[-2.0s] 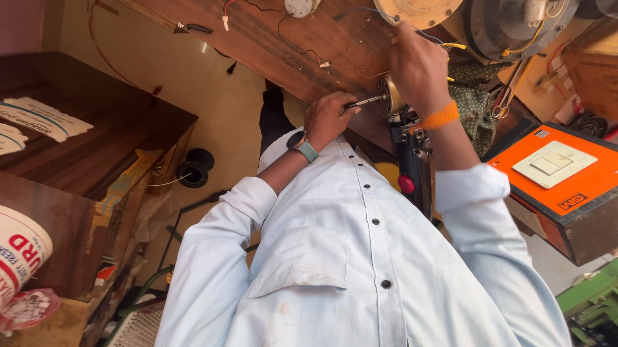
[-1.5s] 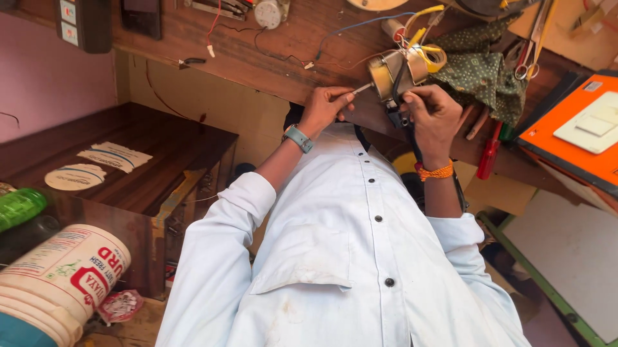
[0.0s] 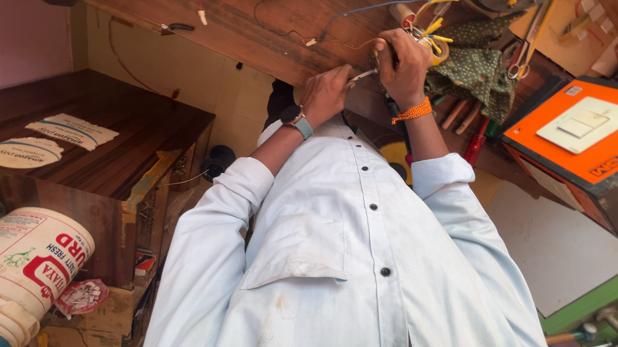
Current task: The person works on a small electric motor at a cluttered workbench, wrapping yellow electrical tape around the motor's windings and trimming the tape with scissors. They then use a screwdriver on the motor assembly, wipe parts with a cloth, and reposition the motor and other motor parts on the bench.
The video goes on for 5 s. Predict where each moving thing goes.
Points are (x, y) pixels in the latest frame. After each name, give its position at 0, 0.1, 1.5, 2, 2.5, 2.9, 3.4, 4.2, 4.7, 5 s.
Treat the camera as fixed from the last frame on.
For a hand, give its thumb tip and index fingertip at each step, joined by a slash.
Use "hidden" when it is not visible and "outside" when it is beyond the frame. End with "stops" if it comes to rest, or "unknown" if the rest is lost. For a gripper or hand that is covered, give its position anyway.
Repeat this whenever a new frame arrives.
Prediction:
small metal fan motor on a black stand: (409, 56) (395, 63) hidden (396, 61) stops
dark green dotted cloth: (473, 67) (473, 67) (550, 58) (345, 69) (343, 89) (333, 79) (323, 79) (309, 64) stops
left hand: (353, 83)/(349, 78) (351, 82)/(348, 79) (517, 39)/(544, 16) (352, 70)/(357, 57) (351, 74)/(353, 62) (352, 59)/(348, 50) (332, 66)/(339, 56) (289, 49)/(297, 20) (264, 39)/(271, 13) (265, 43)/(273, 15)
right hand: (382, 37)/(383, 43) (404, 40)/(401, 42) (520, 22)/(526, 23) (473, 62)/(473, 57) (361, 93)/(361, 91) (356, 78)/(352, 78) (337, 86)/(346, 76) (351, 49)/(348, 44) (357, 58)/(349, 44) (358, 57)/(356, 54)

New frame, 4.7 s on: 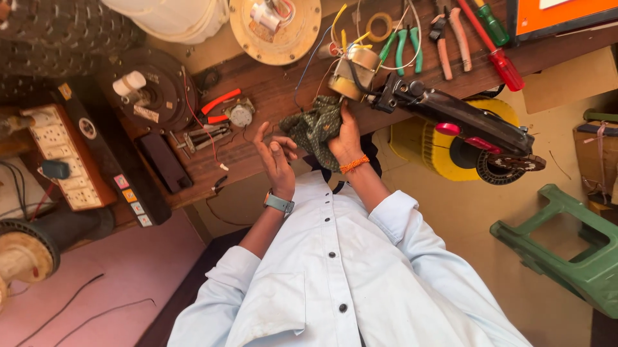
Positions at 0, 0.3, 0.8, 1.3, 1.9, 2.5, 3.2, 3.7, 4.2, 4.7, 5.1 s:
dark green dotted cloth: (315, 130) (316, 127) (322, 131) (333, 108) (329, 126) (338, 115) (280, 163) (261, 160) (267, 159) (277, 155) (302, 148)
left hand: (272, 142)/(267, 123) (275, 143)/(269, 123) (316, 124)/(311, 109) (327, 107)/(320, 94) (323, 89)/(326, 92) (328, 88)/(328, 90) (230, 172)/(237, 171) (241, 174)/(246, 172) (243, 171)/(248, 169) (257, 167)/(261, 164) (316, 139)/(316, 135)
right hand: (343, 92)/(331, 90) (346, 90)/(344, 90) (338, 113)/(338, 105) (348, 121)/(349, 116) (363, 155)/(363, 151) (385, 147)/(385, 143) (361, 156)/(356, 154) (343, 125)/(344, 119) (347, 131)/(349, 127) (285, 77)/(281, 76) (353, 103)/(350, 101)

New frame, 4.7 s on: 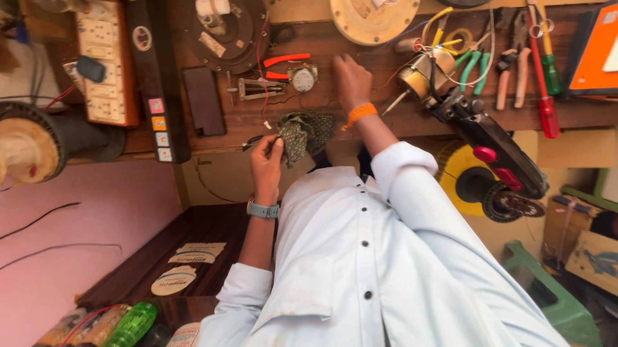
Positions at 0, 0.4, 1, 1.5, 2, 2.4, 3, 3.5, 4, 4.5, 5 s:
small metal fan motor on a black stand: (427, 72) (427, 72) (417, 75) (404, 74) (408, 72) (404, 72) (407, 69) stops
dark green dotted cloth: (304, 134) (330, 135) (332, 119) (326, 121) (348, 126) (355, 127) (330, 116) (330, 115) (334, 112) stops
left hand: (281, 140)/(285, 138) (347, 131)/(347, 127) (375, 101)/(368, 92) (364, 90)/(358, 90) (369, 85)/(364, 87) (364, 84)/(364, 86) (367, 92)/(361, 92) (368, 94)/(360, 86) (365, 96)/(362, 87) (370, 89)/(366, 89) (369, 85)/(366, 84)
right hand: (338, 63)/(334, 60) (400, 105)/(397, 103) (483, 113)/(472, 113) (449, 103)/(445, 100) (448, 101)/(444, 98) (446, 102)/(443, 99) (443, 101)/(439, 98) (441, 101)/(437, 98) (444, 99)/(439, 96) (445, 96)/(440, 93) (444, 93)/(440, 91)

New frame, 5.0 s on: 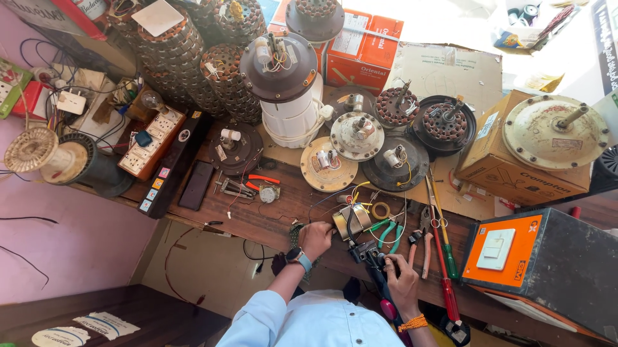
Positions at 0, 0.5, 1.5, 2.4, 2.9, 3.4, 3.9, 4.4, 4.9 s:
small metal fan motor on a black stand: (351, 221) (349, 221) (350, 222) (357, 228) (362, 228) (364, 227) (361, 228) stops
dark green dotted cloth: (296, 237) (294, 239) (313, 258) (286, 265) (267, 227) hidden hidden hidden hidden
left hand: (332, 231)/(330, 229) (328, 234)/(326, 227) (340, 229)/(336, 228) (260, 252)/(254, 246) (245, 253)/(237, 238) (295, 197)/(274, 188) (322, 252)/(316, 249) (323, 242)/(322, 253) (325, 244)/(320, 249)
right hand: (387, 260)/(384, 257) (384, 261)/(384, 259) (385, 262)/(385, 260) (399, 268)/(398, 269) stops

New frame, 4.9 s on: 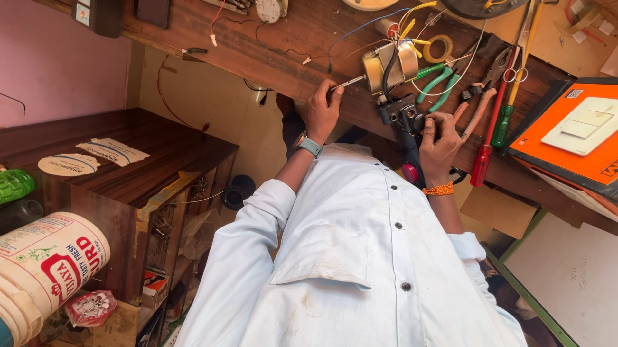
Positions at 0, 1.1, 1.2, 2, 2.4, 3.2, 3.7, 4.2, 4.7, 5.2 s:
small metal fan motor on a black stand: (390, 67) (379, 67) (378, 66) (371, 68) (369, 68) (364, 67) (360, 71) (358, 71) (359, 73) (364, 75)
left hand: (344, 83)/(338, 88) (331, 66)/(321, 79) (345, 55)/(338, 54) (288, 4)/(277, 11) (350, 25)/(345, 19) (350, 23)/(349, 23) (381, 38)/(366, 16) (335, 13)/(341, 27) (319, 37)/(312, 47) (371, 44)/(356, 14)
right hand: (429, 118)/(429, 118) (422, 117)/(421, 117) (421, 116)/(421, 115) (414, 115)/(412, 114) (412, 116)/(411, 114) (411, 114)/(409, 113) (405, 117)/(403, 116) (402, 119)/(401, 117) (405, 120)/(403, 119) (407, 119)/(405, 117)

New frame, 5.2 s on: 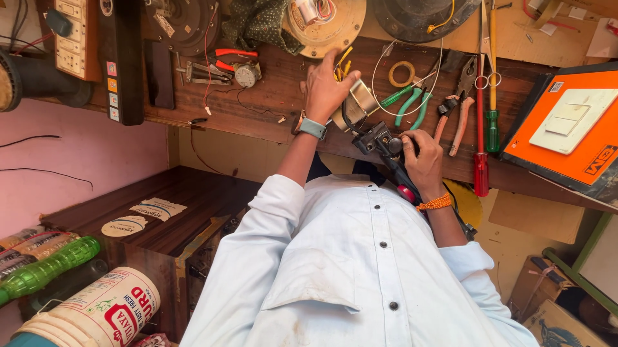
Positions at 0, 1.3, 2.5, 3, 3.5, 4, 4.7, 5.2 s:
small metal fan motor on a black stand: (354, 105) (358, 104) (366, 102) (371, 100) (378, 93) (381, 82) (416, 94) (422, 67)
left hand: (356, 76)/(336, 53) (318, 135)/(320, 132) (322, 130)/(333, 143) (328, 127)/(338, 146) (337, 126)/(345, 134) (272, 113)/(280, 123) unknown
right hand: (405, 137)/(404, 136) (420, 153)/(422, 144) (439, 152)/(438, 147) (442, 147)/(439, 142) (448, 139)/(446, 134) (428, 117)/(432, 105) (413, 140)/(437, 107) (420, 120)/(444, 90)

